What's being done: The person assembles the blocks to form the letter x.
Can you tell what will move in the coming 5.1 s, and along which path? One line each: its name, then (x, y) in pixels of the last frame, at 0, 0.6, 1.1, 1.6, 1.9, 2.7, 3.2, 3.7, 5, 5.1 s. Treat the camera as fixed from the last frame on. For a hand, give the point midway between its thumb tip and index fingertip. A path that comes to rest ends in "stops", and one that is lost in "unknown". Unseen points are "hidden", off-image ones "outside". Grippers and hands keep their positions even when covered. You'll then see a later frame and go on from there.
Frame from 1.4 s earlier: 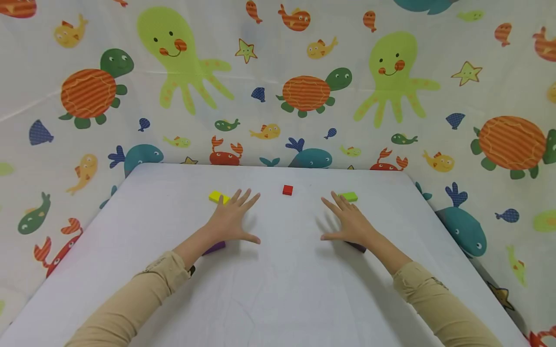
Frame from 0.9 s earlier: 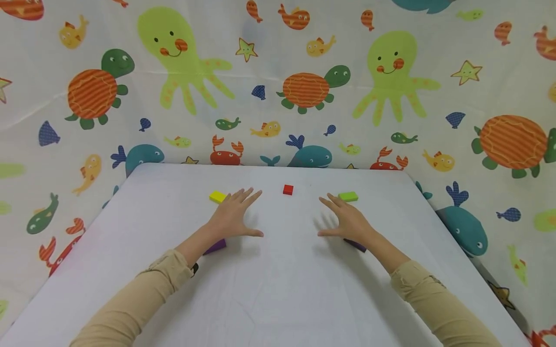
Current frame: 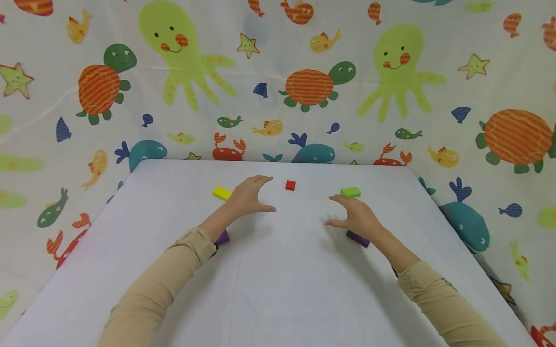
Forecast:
left hand: (269, 194) (277, 186) (279, 183) (287, 183) (286, 183) (291, 184) (286, 186) (286, 186) (291, 189) (291, 192)
right hand: (324, 211) (338, 208) (342, 211) (345, 217) (345, 220) (346, 223) (344, 224) (345, 225) (350, 236) (350, 237)

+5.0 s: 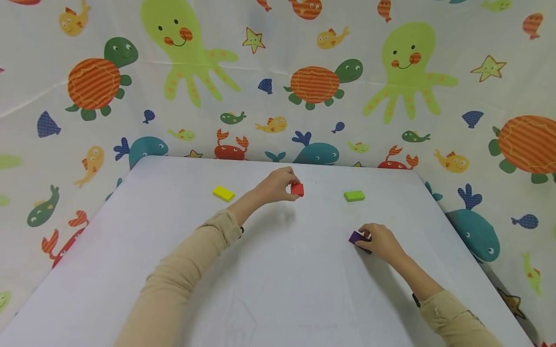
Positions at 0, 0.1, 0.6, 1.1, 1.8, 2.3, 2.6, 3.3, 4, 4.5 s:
small red block: (297, 190) (296, 192) (295, 205) (289, 212) (288, 219) stops
dark purple rectangular block: (361, 242) (361, 242) (360, 242) (360, 242) (361, 243) (361, 242) (360, 242) (341, 238) (311, 233) (302, 231)
left hand: (295, 192) (294, 195) (293, 209) (287, 216) (285, 220) stops
right hand: (354, 241) (355, 242) (354, 243) (355, 243) (355, 243) (355, 244) (354, 243) (335, 237) (305, 232) (294, 230)

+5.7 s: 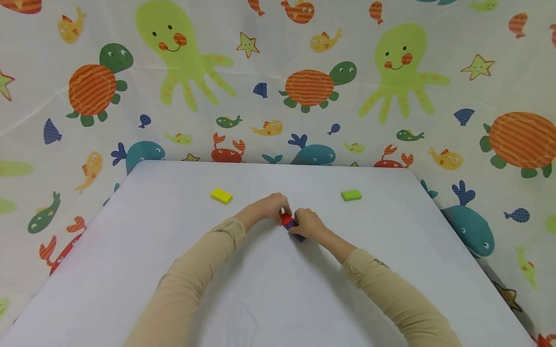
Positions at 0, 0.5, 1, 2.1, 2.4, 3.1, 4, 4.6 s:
bright purple rectangular block: (208, 241) (208, 241) (208, 241) (208, 241) (208, 241) (208, 241) (208, 241) (219, 235)
left hand: (281, 220) (281, 220) (281, 221) (282, 218) (283, 216) (259, 214) (237, 220) (221, 233)

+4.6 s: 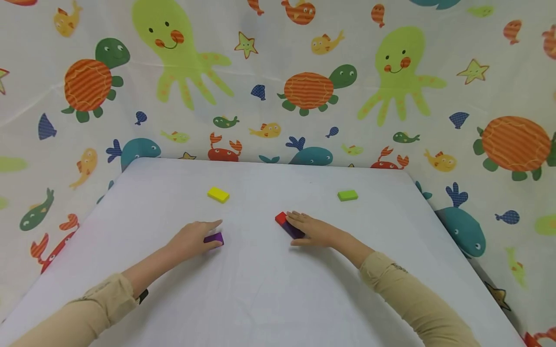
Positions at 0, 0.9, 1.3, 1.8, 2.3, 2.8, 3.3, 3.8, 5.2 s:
bright purple rectangular block: (213, 239) (212, 241) (212, 241) (226, 236) (241, 230) (258, 232) (269, 231) (272, 227) (273, 226)
left hand: (215, 234) (207, 243) (207, 245) (219, 239) (233, 233) (251, 236) (264, 234) (266, 231) (268, 232)

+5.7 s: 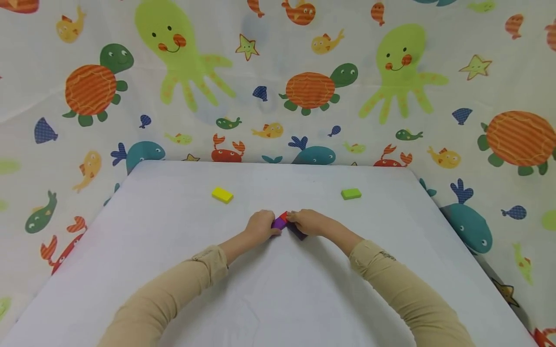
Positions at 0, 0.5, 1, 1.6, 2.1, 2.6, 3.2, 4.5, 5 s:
left hand: (272, 231) (272, 230) (272, 230) (272, 230) (274, 229) (276, 219) (284, 225) (281, 227) (281, 232)
right hand: (286, 222) (286, 223) (286, 222) (285, 222) (285, 222) (286, 218) (302, 203) (341, 193) (349, 192)

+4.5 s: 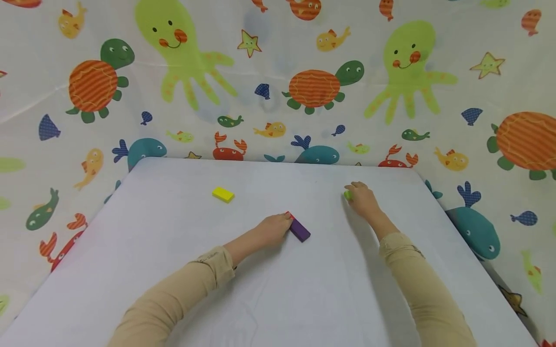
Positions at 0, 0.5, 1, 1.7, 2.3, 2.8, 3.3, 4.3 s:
green rectangular block: (348, 195) (353, 195) (353, 195) (353, 197) (348, 192) (338, 185) (331, 182) (316, 185)
right hand: (344, 194) (352, 193) (352, 194) (352, 198) (346, 193) (335, 185) (329, 180) (317, 179)

